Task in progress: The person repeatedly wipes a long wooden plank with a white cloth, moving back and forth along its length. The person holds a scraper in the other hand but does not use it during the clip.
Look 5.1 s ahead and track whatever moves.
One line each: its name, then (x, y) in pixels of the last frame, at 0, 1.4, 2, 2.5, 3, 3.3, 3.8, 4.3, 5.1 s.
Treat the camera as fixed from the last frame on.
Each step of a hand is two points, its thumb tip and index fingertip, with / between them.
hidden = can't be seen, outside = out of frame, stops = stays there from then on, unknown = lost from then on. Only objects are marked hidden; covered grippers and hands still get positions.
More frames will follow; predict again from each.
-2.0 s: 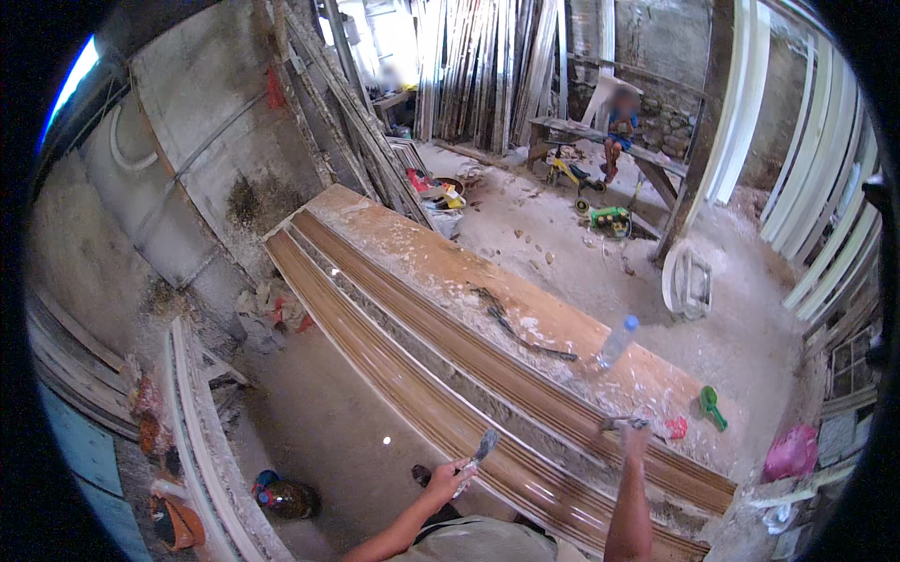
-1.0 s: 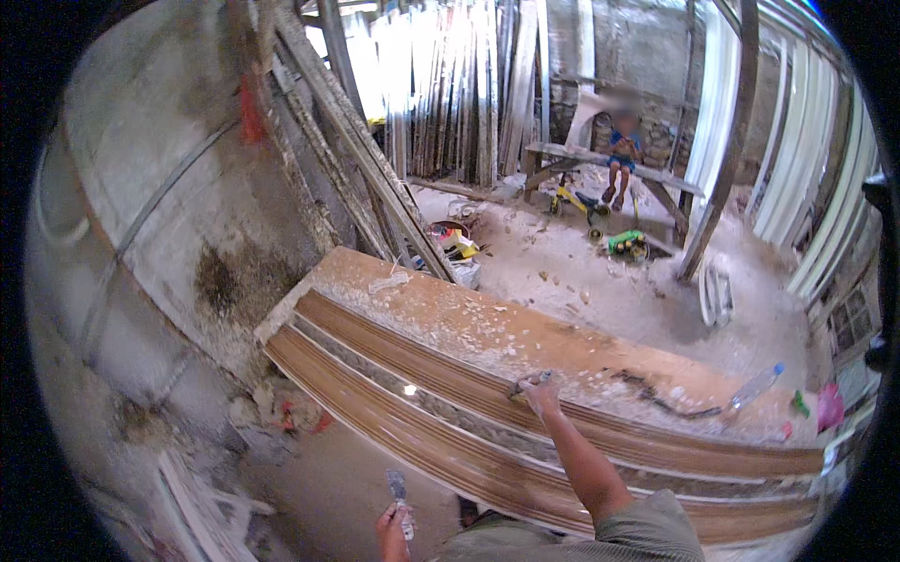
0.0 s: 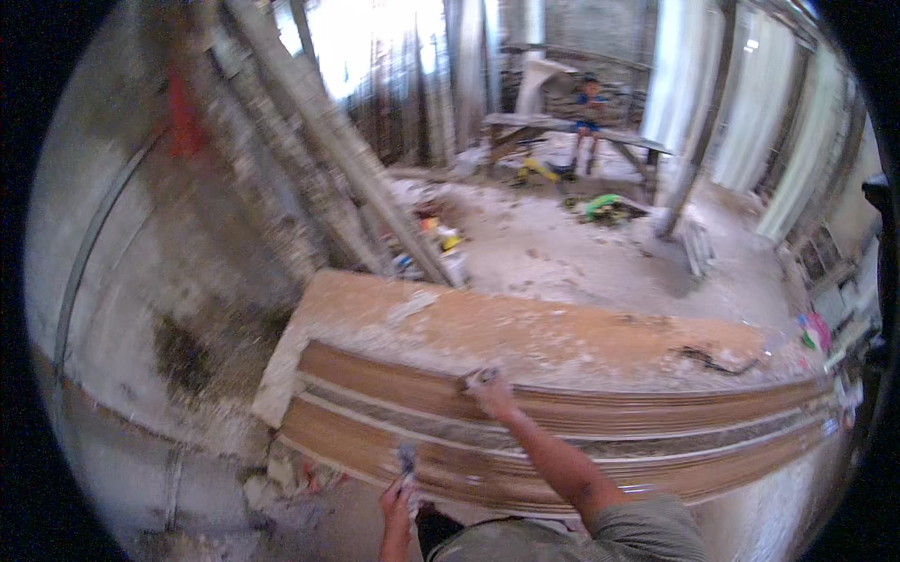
plaster-stained metal scraper: (408, 476) (376, 431) (343, 435) (270, 426) (284, 402) (279, 411) (354, 407) (380, 418) (323, 440)
paintbrush with white plaster-covered handle: (480, 379) (552, 412) (441, 405) (285, 357) (413, 401) (297, 363) (578, 433) (436, 406) (541, 423)
left hand: (411, 484)/(412, 478) (373, 442)/(378, 439) (341, 447)/(345, 440) (268, 430)/(272, 427) (280, 409)/(285, 407) (279, 420)/(282, 419) (350, 414)/(354, 414) (379, 425)/(381, 425) (322, 446)/(326, 445)
right hand: (469, 379)/(478, 376) (547, 413)/(551, 414) (435, 412)/(436, 404) (285, 364)/(289, 357) (408, 405)/(407, 399) (296, 364)/(300, 362) (579, 433)/(579, 435) (446, 409)/(446, 405) (541, 423)/(540, 420)

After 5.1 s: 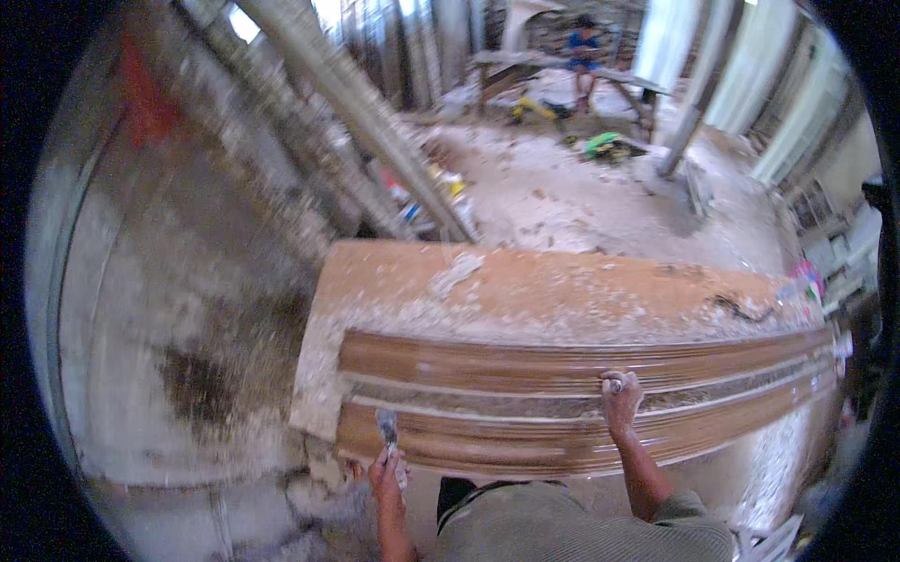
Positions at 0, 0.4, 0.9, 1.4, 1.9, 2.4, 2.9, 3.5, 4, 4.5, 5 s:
plaster-stained metal scraper: (392, 445) (347, 451) (332, 410) (497, 419) (655, 437) (711, 450) (774, 393) (782, 392) (782, 391) (783, 391) (774, 399)
paintbrush with white plaster-covered handle: (612, 382) (389, 370) (448, 381) (705, 376) (783, 354) (801, 346) (817, 344) (811, 346) (818, 346) (819, 346) (804, 350)
left hand: (394, 453)/(397, 450) (349, 461)/(349, 455) (335, 419)/(336, 416) (500, 429)/(500, 425) (658, 448)/(653, 448) (715, 454)/(709, 451) (777, 399)/(772, 398) (785, 397)/(779, 395) (785, 396)/(780, 394) (785, 395)/(781, 394) (778, 397)/(774, 398)
right hand: (611, 383)/(610, 380) (382, 373)/(379, 367) (453, 388)/(451, 379) (710, 375)/(707, 377) (785, 354)/(783, 353) (805, 344)/(804, 346) (817, 342)/(817, 341) (810, 347)/(813, 344) (819, 345)/(820, 344) (823, 346)/(820, 347) (805, 350)/(801, 349)

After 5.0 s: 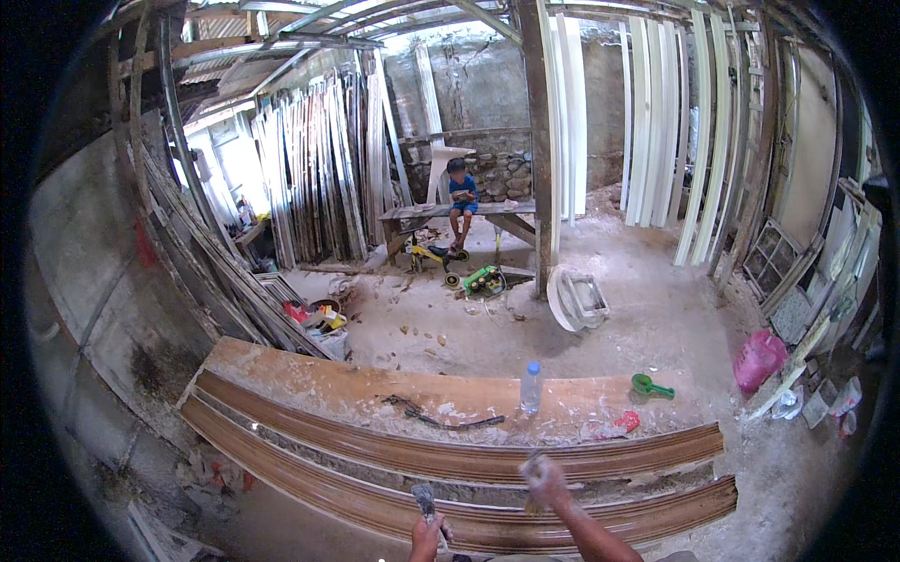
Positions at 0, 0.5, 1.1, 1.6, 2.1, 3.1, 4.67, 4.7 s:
plaster-stained metal scraper: (430, 516) (460, 504) (432, 501) (426, 516) (431, 532) (248, 507) (184, 443) (185, 444)
paintbrush with white plaster-covered handle: (533, 473) (475, 526) (528, 489) (644, 470) (715, 443) (370, 444) (238, 387) (241, 387)
left hand: (439, 516)/(441, 517) (469, 512)/(470, 511) (441, 506)/(443, 512) (430, 513)/(433, 518) (440, 533)/(440, 535) (251, 508)/(257, 507) (185, 444)/(188, 444) (187, 445)/(190, 444)
right hand: (527, 473)/(530, 471) (476, 538)/(472, 532) (522, 495)/(516, 491) (645, 468)/(647, 465) (714, 440)/(720, 439) (362, 441)/(368, 440) (233, 383)/(242, 384) (238, 385)/(246, 386)

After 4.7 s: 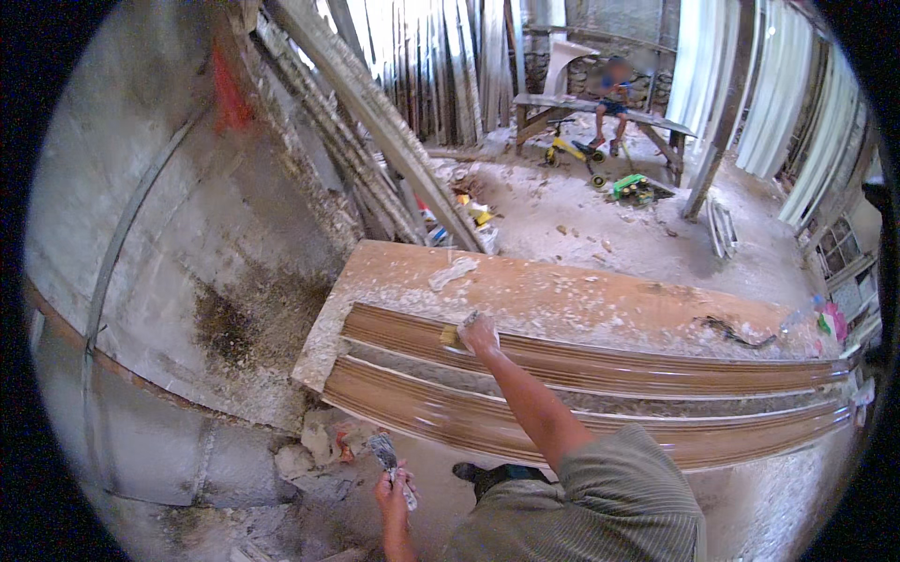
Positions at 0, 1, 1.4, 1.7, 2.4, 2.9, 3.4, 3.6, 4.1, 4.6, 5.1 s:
plaster-stained metal scraper: (394, 471) (625, 534) (717, 503) (730, 520) (790, 473) (812, 438) (803, 451) (804, 446) (805, 436) (808, 426) (805, 434)
paintbrush with white plaster-covered handle: (461, 327) (684, 359) (755, 364) (780, 363) (802, 368) (828, 368) (838, 360) (829, 358) (830, 378) (827, 361) (833, 365)
left hand: (401, 473)/(403, 466) (634, 526)/(627, 517) (723, 501)/(718, 496) (739, 508)/(734, 504) (793, 471)/(790, 466) (815, 437)/(811, 434) (807, 448)/(803, 444) (808, 444)/(803, 441) (808, 435)/(805, 431) (812, 425)/(808, 422) (808, 432)/(804, 429)
right hand: (460, 325)/(469, 324) (687, 360)/(688, 355) (759, 364)/(757, 361) (783, 362)/(783, 357) (806, 366)/(803, 365) (830, 364)/(829, 363) (838, 359)/(839, 357) (830, 359)/(827, 360) (831, 378)/(830, 377) (826, 363)/(825, 362) (833, 365)/(833, 367)

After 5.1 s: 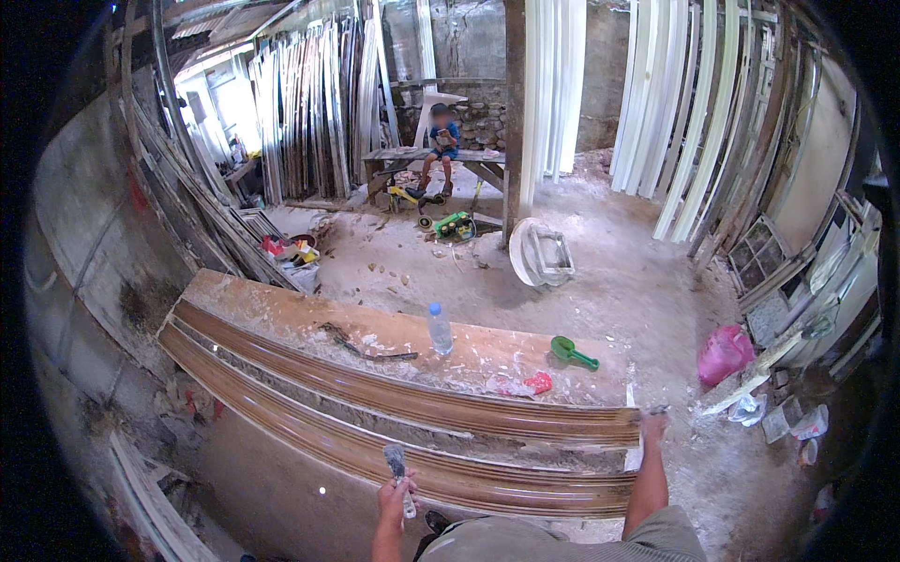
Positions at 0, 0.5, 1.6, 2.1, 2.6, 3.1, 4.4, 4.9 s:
plaster-stained metal scraper: (399, 479) (399, 501) (213, 465) (167, 394) (158, 360) (151, 352) (170, 388) (229, 446)
paintbrush with white plaster-covered handle: (648, 413) (611, 409) (317, 350) (244, 325) (215, 311) (185, 300) (264, 341) (329, 363)
left hand: (407, 481)/(411, 475) (404, 503)/(410, 498) (215, 456)/(220, 455) (168, 393)/(172, 391) (158, 361)/(162, 360) (151, 352)/(155, 352) (169, 389)/(173, 385) (229, 441)/(234, 437)
right hand: (644, 414)/(650, 416) (607, 411)/(614, 407) (311, 352)/(317, 351) (240, 325)/(244, 325) (213, 312)/(216, 311) (183, 299)/(187, 301) (262, 339)/(274, 343) (328, 362)/(340, 362)

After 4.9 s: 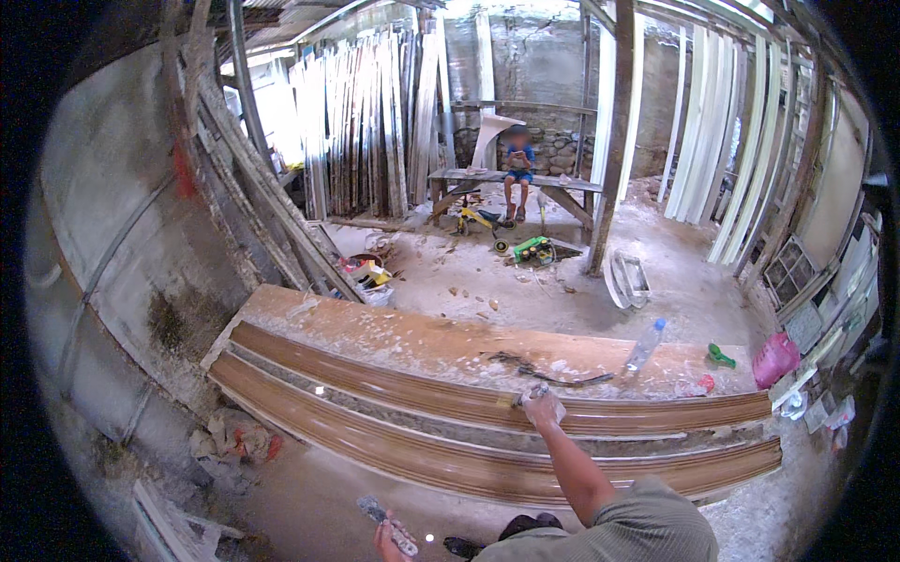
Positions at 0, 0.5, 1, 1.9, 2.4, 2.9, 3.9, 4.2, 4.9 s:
plaster-stained metal scraper: (387, 524) (526, 476) (603, 448) (578, 475) (471, 487) (294, 484) (213, 419) (226, 397) (262, 383)
paintbrush with white plaster-covered handle: (525, 398) (681, 409) (758, 400) (704, 432) (554, 423) (397, 390) (260, 334) (335, 362) (350, 368)
left hand: (389, 517)/(392, 511) (532, 476)/(530, 470) (606, 450)/(604, 448) (586, 478)/(585, 478) (477, 492)/(476, 489) (297, 488)/(301, 489) (211, 421)/(214, 421) (226, 399)/(230, 399) (266, 380)/(271, 383)
right hand: (528, 396)/(536, 394) (682, 403)/(686, 402) (755, 397)/(759, 401) (698, 431)/(699, 427) (548, 423)/(547, 421) (390, 392)/(391, 389) (258, 337)/(267, 334) (337, 363)/(342, 363) (347, 367)/(354, 367)

